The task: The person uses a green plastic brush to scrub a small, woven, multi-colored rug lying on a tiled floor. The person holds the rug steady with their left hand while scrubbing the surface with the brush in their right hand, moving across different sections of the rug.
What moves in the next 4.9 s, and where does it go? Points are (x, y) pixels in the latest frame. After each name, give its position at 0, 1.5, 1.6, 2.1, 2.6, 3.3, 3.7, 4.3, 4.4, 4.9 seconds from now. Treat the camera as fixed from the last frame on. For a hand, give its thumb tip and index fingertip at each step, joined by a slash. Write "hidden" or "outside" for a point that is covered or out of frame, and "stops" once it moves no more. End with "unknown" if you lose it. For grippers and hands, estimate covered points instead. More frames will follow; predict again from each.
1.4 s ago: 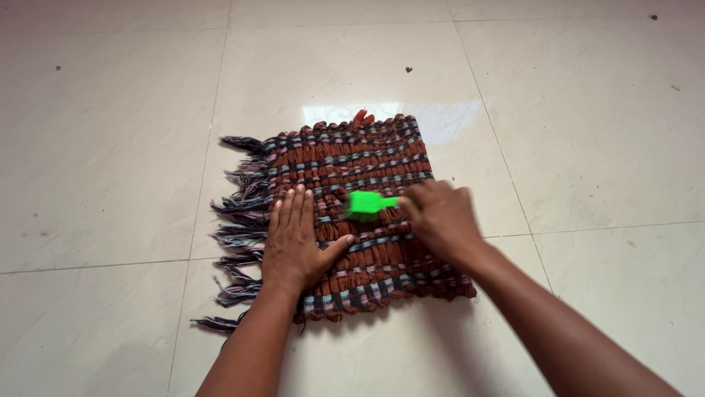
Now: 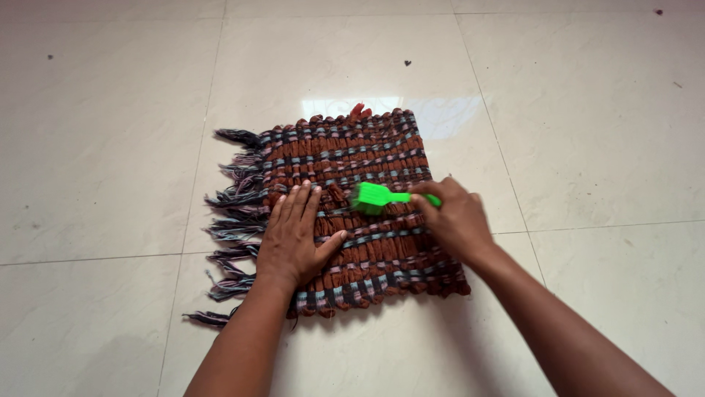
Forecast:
green plastic scrub brush: (394, 197) (493, 181) (477, 194) (501, 180) (493, 178) (470, 168) (431, 189) (412, 191) (412, 194) (444, 165)
right hand: (414, 197)/(413, 197) (514, 185)/(509, 182) (495, 193)/(487, 192) (521, 182)/(517, 178) (511, 184)/(508, 182) (489, 176)/(489, 169) (450, 195)/(449, 195) (438, 198)/(435, 198) (437, 202)/(433, 200) (473, 174)/(468, 171)

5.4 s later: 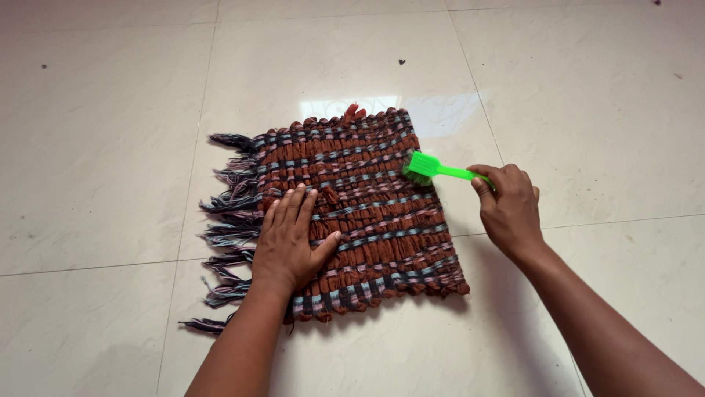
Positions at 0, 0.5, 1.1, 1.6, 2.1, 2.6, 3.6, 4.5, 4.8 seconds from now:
green plastic scrub brush: (448, 171) (425, 189) (436, 177) (419, 187) (460, 164) (455, 171) (438, 176) (383, 186) (415, 181)
right hand: (474, 180)/(470, 173) (449, 192)/(447, 190) (459, 181)/(459, 177) (443, 193)/(440, 191) (484, 172)/(484, 170) (474, 177)/(477, 173) (458, 183)/(464, 181) (411, 196)/(403, 192) (441, 186)/(436, 183)

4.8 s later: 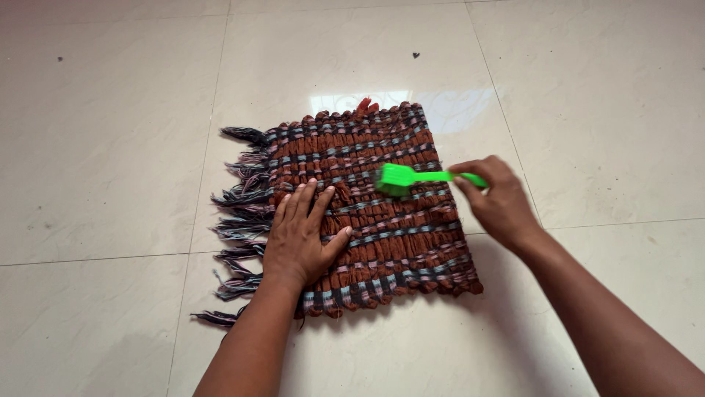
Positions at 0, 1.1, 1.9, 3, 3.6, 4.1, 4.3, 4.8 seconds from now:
green plastic scrub brush: (430, 176) (479, 165) (447, 180) (498, 162) (458, 181) (424, 185) (441, 182) (458, 170)
right hand: (456, 182)/(451, 179) (503, 176)/(504, 171) (473, 189)/(471, 187) (518, 172)/(531, 174) (480, 183)/(484, 183) (447, 192)/(451, 192) (463, 185)/(468, 185) (484, 176)/(488, 178)

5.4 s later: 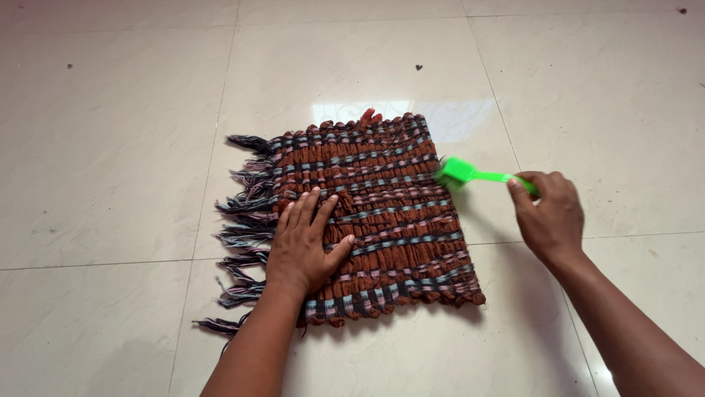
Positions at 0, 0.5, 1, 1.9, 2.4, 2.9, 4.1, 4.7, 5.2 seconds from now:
green plastic scrub brush: (487, 176) (408, 197) (458, 169) (436, 179) (456, 181) (397, 201) (338, 169) (257, 196) (280, 204)
left hand: (351, 238)/(332, 194) (351, 238)/(333, 194) (352, 239)/(326, 192) (353, 238)/(325, 191) (353, 239)/(325, 193) (353, 239)/(325, 193) (331, 182)/(326, 181) (272, 195)/(256, 199) (294, 204)/(280, 211)
right hand: (512, 183)/(517, 185) (435, 203)/(432, 201) (489, 183)/(488, 175) (469, 193)/(462, 182) (483, 193)/(478, 187) (429, 213)/(418, 205) (377, 222)/(372, 212) (378, 214)/(388, 192) (380, 215)/(390, 192)

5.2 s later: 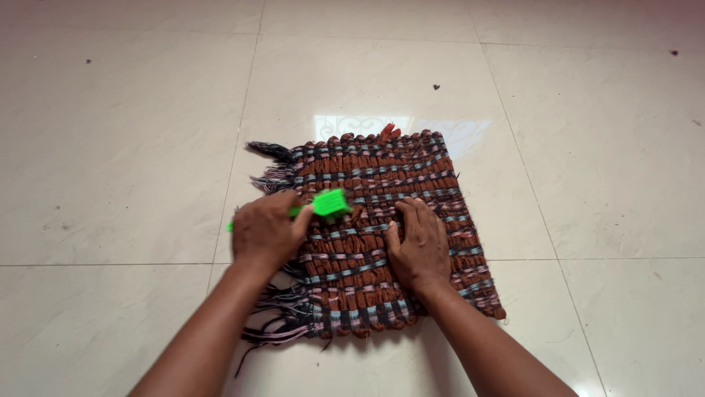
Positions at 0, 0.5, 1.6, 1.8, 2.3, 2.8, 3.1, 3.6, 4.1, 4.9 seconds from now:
green plastic scrub brush: (295, 211) (298, 199) (226, 214) (205, 201) (275, 208) (196, 181) (249, 193) (197, 204) (270, 206) (288, 199)
left hand: (309, 212)/(294, 218) (304, 198)/(292, 206) (228, 217)/(214, 222) (209, 209)/(196, 216) (275, 214)/(265, 219) (200, 189)/(186, 198) (252, 200)/(238, 204) (199, 210)/(186, 215) (271, 212)/(258, 216) (286, 208)/(280, 211)

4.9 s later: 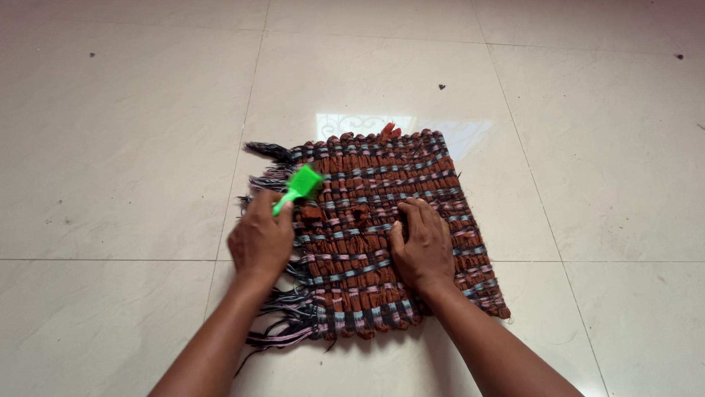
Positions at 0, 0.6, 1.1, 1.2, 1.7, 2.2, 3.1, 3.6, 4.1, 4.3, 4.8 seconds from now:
green plastic scrub brush: (289, 196) (244, 170) (241, 195) (227, 189) (279, 197) (306, 185) (305, 202) (272, 184) (384, 218) (396, 211) (385, 199)
left hand: (287, 205)/(280, 208) (244, 183)/(235, 182) (240, 203)/(233, 204) (227, 194)/(217, 194) (275, 205)/(268, 207) (305, 196)/(297, 197) (303, 208)/(295, 211) (269, 194)/(262, 194) (379, 218)/(376, 208) (377, 224)/(373, 215) (376, 231)/(333, 195)
right hand: (397, 226)/(404, 204) (397, 226)/(404, 205) (396, 227)/(403, 206) (397, 227)/(404, 205) (397, 226)/(403, 206) (395, 226)/(402, 206) (397, 227)/(403, 206) (396, 227)/(403, 206) (401, 214)/(399, 217) (397, 215)/(393, 223) (392, 196)/(386, 214)

